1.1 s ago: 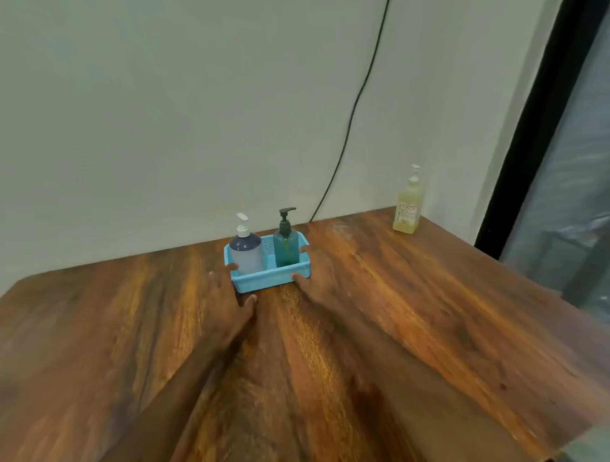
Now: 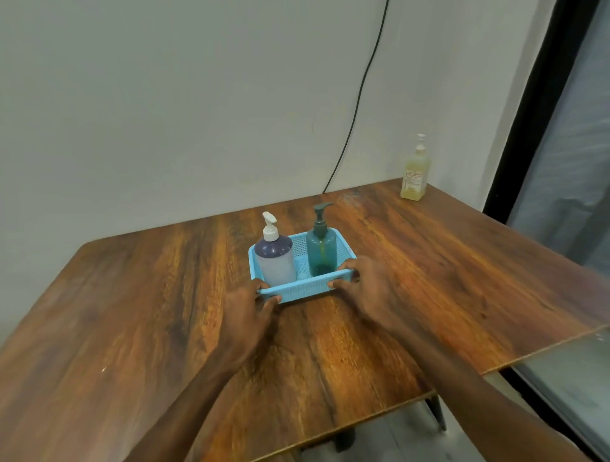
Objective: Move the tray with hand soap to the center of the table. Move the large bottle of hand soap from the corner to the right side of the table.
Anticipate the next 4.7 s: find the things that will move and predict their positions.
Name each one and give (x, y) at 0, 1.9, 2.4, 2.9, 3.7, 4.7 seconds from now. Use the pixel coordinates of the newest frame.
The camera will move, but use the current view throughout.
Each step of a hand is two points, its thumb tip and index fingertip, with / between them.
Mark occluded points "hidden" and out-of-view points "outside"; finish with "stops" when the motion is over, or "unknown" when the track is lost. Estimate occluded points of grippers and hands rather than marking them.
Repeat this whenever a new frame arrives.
large yellow hand soap bottle: (415, 177) (415, 177) (415, 177) (417, 179) (442, 225) (435, 294)
white pump head with tube: (420, 146) (420, 146) (420, 146) (421, 148) (447, 185) (437, 246)
right hand: (331, 282)/(336, 274) (410, 224)/(424, 217) (413, 194)/(431, 184) (411, 185)/(428, 175) (432, 241)/(457, 215) (447, 319)/(442, 287)

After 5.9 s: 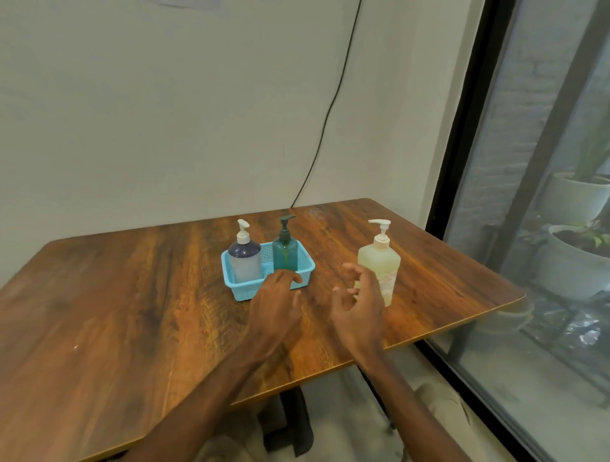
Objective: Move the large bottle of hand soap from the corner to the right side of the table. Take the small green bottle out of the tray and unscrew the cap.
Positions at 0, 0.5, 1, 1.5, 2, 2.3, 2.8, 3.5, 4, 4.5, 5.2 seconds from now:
small green bottle: (285, 254) (285, 254) (285, 254) (312, 270) (308, 283) (303, 277) (304, 278) (310, 283) stops
dark green pump head with tube: (285, 231) (285, 231) (289, 228) (316, 242) (307, 256) (303, 251) (304, 254) (310, 253) stops
left hand: (299, 290)/(296, 274) (279, 276)/(277, 263) (274, 281)/(277, 272) (279, 285)/(276, 269) (296, 301)/(290, 269) (291, 297)/(287, 264) (316, 291)/(306, 257) (322, 292)/(310, 261) stops
right hand: (334, 287)/(346, 265) (272, 256)/(295, 232) (276, 254)/(293, 232) (300, 272)/(320, 241) (295, 285)/(316, 254) (291, 280)/(310, 249) (293, 282)/(309, 250) (302, 259)/(309, 247) (310, 262)/(302, 250) (307, 263)/(311, 244) (298, 261)/(307, 244)

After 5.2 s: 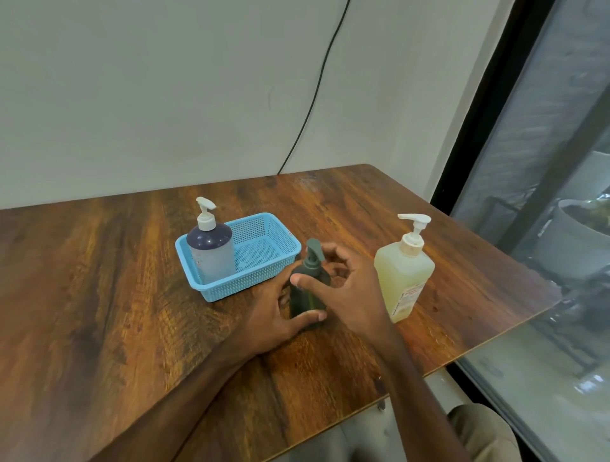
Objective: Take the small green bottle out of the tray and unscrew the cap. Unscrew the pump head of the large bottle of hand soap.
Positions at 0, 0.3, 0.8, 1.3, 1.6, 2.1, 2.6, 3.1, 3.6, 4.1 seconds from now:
small green bottle: (309, 293) (309, 290) (308, 290) (306, 291) (307, 290) (296, 291) stops
dark green pump head with tube: (313, 261) (311, 258) (311, 259) (314, 249) (330, 199) (321, 204) (316, 257) (328, 260) stops
large yellow hand soap bottle: (402, 280) (402, 280) (402, 280) (402, 280) (402, 280) (402, 280) (402, 280) (402, 280) (402, 280) (389, 291)
left hand: (326, 311)/(310, 257) (324, 309)/(308, 259) (326, 308)/(309, 253) (329, 307)/(311, 252) (328, 308)/(311, 256) (316, 309)/(302, 261) (319, 310)/(300, 259) (327, 306)/(292, 246) (405, 303)/(382, 239) (408, 297)/(378, 249)
right hand: (297, 273)/(309, 246) (302, 276)/(309, 242) (301, 275)/(318, 243) (304, 263)/(319, 235) (319, 212)/(336, 183) (311, 212)/(321, 195) (316, 264)/(320, 261) (332, 269)/(342, 251) (377, 270)/(423, 241) (395, 256)/(411, 238)

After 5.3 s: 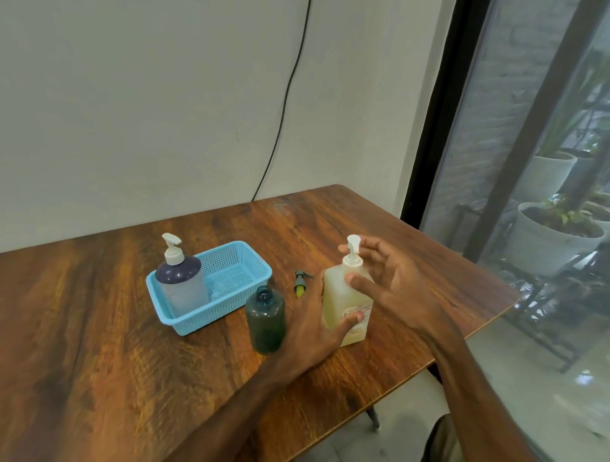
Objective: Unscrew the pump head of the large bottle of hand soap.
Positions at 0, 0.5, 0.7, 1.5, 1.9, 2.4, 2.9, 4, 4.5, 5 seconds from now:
white pump head with tube: (353, 259) (353, 259) (352, 258) (359, 239) (372, 155) (374, 175) (398, 148) (341, 262) (336, 273) (336, 273)
left hand: (363, 311)/(336, 268) (361, 311)/(337, 269) (361, 312)/(335, 270) (361, 314)/(334, 269) (360, 314)/(333, 269) (360, 314)/(332, 269) (361, 315)/(334, 269) (362, 315)/(332, 266) (360, 316)/(324, 259) (284, 330)/(247, 289)
right hand: (345, 279)/(350, 245) (344, 280)/(353, 246) (347, 274)/(354, 242) (352, 250)/(367, 228) (366, 157)/(381, 140) (366, 178)/(381, 162) (392, 148)/(409, 135) (353, 277)/(354, 279) (377, 304)/(369, 283) (320, 310)/(362, 273)

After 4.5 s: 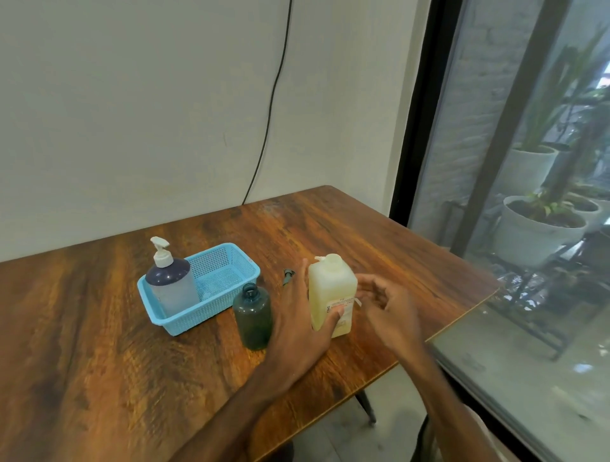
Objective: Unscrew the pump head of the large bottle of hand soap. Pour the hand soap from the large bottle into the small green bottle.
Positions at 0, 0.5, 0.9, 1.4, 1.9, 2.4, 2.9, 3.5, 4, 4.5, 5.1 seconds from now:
small green bottle: (254, 317) (254, 317) (252, 315) (271, 313) (266, 323) (264, 325) (264, 326) (268, 327) (267, 325) stops
large yellow hand soap bottle: (332, 297) (331, 300) (332, 308) (335, 320) (334, 314) (333, 311) (334, 309) (331, 303) (327, 299) (324, 296) (320, 293)
left hand: (342, 309)/(306, 256) (269, 326)/(232, 288) (273, 321)/(226, 294) (291, 327)/(268, 284) (282, 336)/(268, 290) (278, 339)/(270, 290) (278, 339)/(270, 291) (281, 343)/(271, 294) (279, 340)/(268, 291) stops
right hand: (359, 297)/(351, 278) (303, 305)/(345, 269) (311, 317)/(342, 278) (315, 340)/(337, 284) (323, 346)/(331, 288) (324, 346)/(329, 283) (327, 345)/(328, 280) (329, 339)/(326, 278) (323, 331)/(318, 271) (324, 329)/(316, 269) (319, 323)/(311, 264)

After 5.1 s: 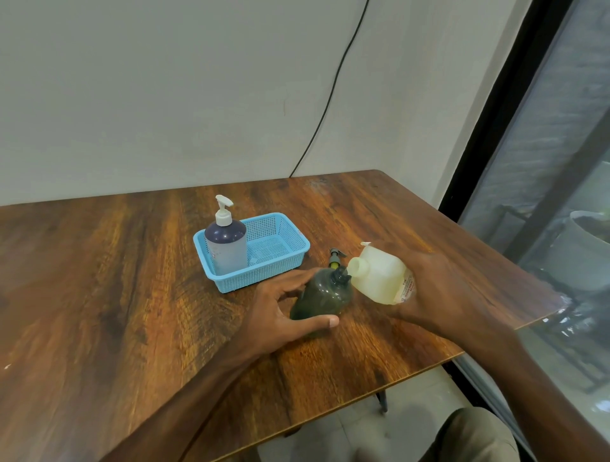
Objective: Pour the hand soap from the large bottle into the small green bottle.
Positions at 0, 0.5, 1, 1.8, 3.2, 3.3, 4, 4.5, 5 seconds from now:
right hand: (376, 306)/(376, 246) (374, 302)/(374, 241) (376, 301)/(372, 238) (372, 299)/(368, 237) stops

